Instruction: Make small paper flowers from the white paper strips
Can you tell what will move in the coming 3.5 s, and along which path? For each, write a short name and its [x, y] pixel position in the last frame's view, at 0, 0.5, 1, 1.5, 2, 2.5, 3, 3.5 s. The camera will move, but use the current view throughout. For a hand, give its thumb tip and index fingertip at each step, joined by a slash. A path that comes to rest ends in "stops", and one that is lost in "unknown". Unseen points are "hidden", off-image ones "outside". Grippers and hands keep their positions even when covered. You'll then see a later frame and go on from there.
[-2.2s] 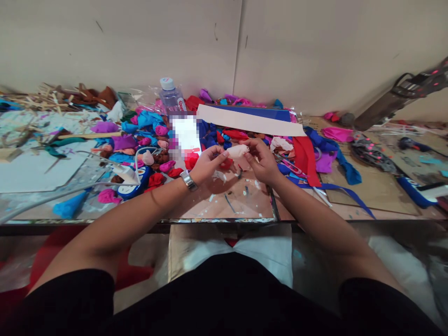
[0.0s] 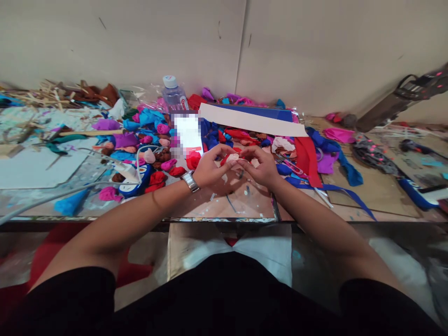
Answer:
left hand: [237, 162]/[234, 153] [237, 160]/[237, 153] [235, 160]/[236, 158] [237, 163]/[236, 159] [235, 159]/[232, 159] [235, 163]/[237, 156] [237, 168]/[241, 150] [237, 167]/[241, 147]
right hand: [239, 162]/[240, 156] [239, 161]/[240, 160] [237, 163]/[240, 161] [236, 164]/[239, 163] [237, 164]/[238, 162] [237, 164]/[238, 163] [234, 167]/[236, 156] [235, 167]/[231, 162]

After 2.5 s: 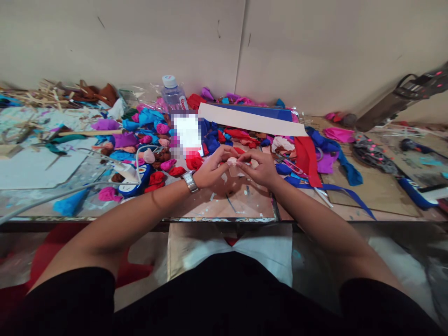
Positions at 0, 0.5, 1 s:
left hand: [235, 163]/[236, 156] [237, 168]/[240, 149] [237, 167]/[241, 147]

